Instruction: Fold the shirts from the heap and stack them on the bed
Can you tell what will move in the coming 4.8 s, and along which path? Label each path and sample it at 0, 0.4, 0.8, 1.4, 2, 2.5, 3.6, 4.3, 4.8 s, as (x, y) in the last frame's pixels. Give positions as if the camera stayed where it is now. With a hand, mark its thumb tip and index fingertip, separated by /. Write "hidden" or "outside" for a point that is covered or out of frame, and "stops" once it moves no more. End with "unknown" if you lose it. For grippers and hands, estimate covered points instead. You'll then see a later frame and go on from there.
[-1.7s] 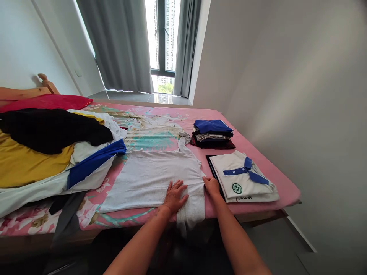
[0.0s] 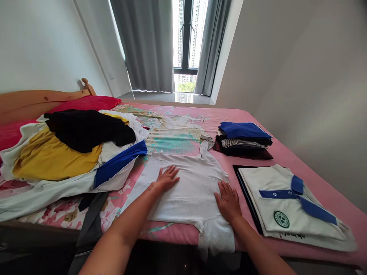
left hand: (180, 179)/(180, 170) (164, 161)/(161, 155) (161, 165)/(158, 159) (145, 198)/(145, 186) (147, 199)/(146, 186) (146, 199)/(145, 187) (126, 221)/(132, 212) stops
right hand: (218, 194)/(220, 183) (218, 193)/(219, 182) (218, 192)/(220, 182) (213, 184)/(216, 176) (208, 191)/(211, 180) (222, 218)/(222, 204) unknown

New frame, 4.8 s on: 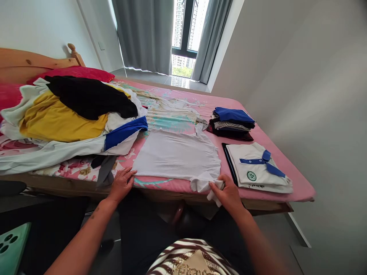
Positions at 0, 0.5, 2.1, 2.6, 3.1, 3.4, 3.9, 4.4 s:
light grey long-sleeved shirt: (178, 156) (177, 156) (177, 148) (178, 147) (181, 161) stops
left hand: (133, 176)/(136, 171) (133, 177)/(136, 172) (144, 152)/(140, 153) (145, 151)/(138, 153) (139, 167)/(135, 171) (142, 170)/(139, 172) (157, 176)/(161, 170) (161, 179)/(160, 169)
right hand: (214, 181)/(218, 182) (201, 191)/(198, 178) (214, 163)/(215, 164) (212, 164)/(216, 166) (223, 176)/(225, 181) (225, 182)/(227, 188) (209, 181)/(206, 179) (203, 178)/(201, 173)

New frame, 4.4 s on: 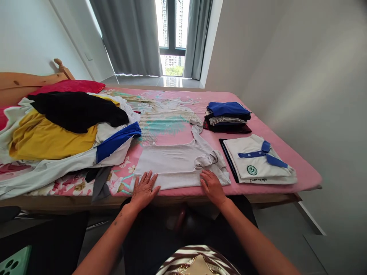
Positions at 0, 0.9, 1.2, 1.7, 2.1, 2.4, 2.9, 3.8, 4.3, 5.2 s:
light grey long-sleeved shirt: (179, 166) (183, 157) (195, 159) (197, 167) (198, 170) (183, 165) stops
left hand: (158, 186)/(157, 174) (227, 146)/(228, 147) (231, 119)/(227, 123) (226, 119)/(218, 122) (198, 157)/(197, 159) (156, 164)/(158, 165) (153, 171)/(151, 170) (145, 175)/(147, 164) (156, 180)/(156, 171) (197, 159)/(197, 160)

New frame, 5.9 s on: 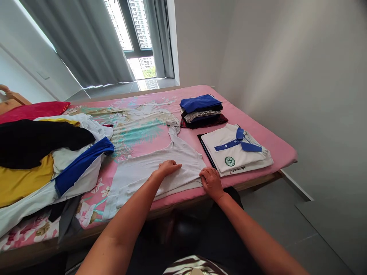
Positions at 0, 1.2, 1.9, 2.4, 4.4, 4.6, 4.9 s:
left hand: (180, 165)/(176, 169) (119, 207)/(119, 198) (123, 193)/(123, 189) (125, 193)/(123, 189) unknown
right hand: (203, 176)/(200, 176) (190, 196)/(188, 188) (172, 199)/(165, 195) (179, 169)/(180, 166) (118, 215)/(121, 194) (141, 196)/(136, 188) (194, 180)/(188, 172)

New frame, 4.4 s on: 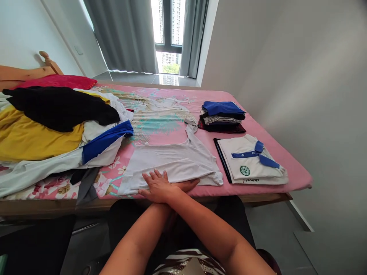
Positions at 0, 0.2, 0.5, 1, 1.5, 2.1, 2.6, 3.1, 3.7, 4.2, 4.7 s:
right hand: (138, 190)/(141, 172) (162, 178)/(157, 170) (207, 177)/(202, 168) (210, 177)/(207, 172) (213, 177)/(210, 175) (209, 177)/(204, 173) (185, 179)/(185, 169) (185, 176)/(187, 165) (216, 176)/(213, 173) (200, 175)/(197, 165) (191, 178)/(191, 168)

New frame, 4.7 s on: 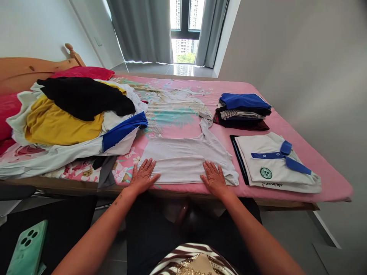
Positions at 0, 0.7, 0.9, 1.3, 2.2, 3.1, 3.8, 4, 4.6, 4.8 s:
left hand: (159, 174)/(156, 162) (140, 184)/(149, 174) (140, 181)/(149, 173) (142, 179)/(149, 170) (170, 172)/(173, 162) (154, 139)/(152, 136) stops
right hand: (203, 175)/(204, 164) (225, 182)/(216, 175) (225, 181)/(216, 173) (223, 179)/(217, 172) (197, 168)/(194, 159) (196, 165)/(195, 156) (201, 123)/(202, 124) (216, 124)/(217, 124) (207, 116)/(206, 118) (212, 118)/(212, 117)

